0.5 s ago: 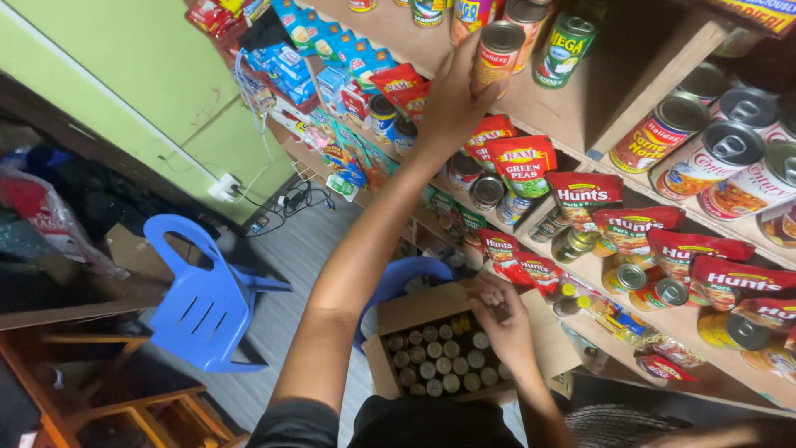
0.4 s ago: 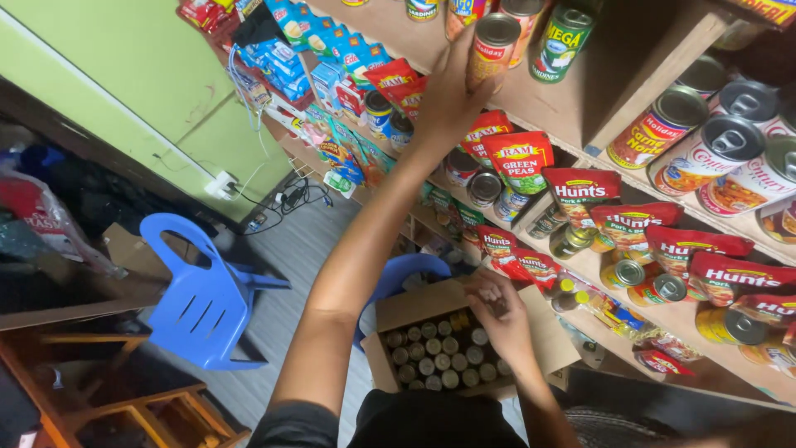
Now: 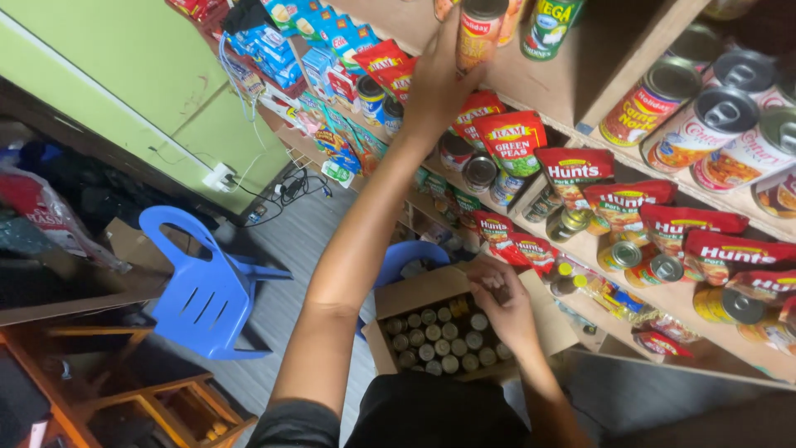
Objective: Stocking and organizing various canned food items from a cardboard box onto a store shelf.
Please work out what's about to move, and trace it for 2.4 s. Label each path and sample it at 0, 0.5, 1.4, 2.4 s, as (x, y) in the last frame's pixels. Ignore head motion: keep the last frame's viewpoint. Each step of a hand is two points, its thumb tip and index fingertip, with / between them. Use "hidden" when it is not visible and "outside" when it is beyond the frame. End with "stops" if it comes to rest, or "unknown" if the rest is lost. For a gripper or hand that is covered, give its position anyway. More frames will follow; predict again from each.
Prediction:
left hand: (486, 61)/(461, 3) (471, 151)/(454, 137) (401, 310)/(408, 299) (430, 316)/(428, 309)
right hand: (474, 288)/(480, 258) (491, 288)/(496, 273) (462, 321)/(464, 313) (446, 381)/(450, 372)

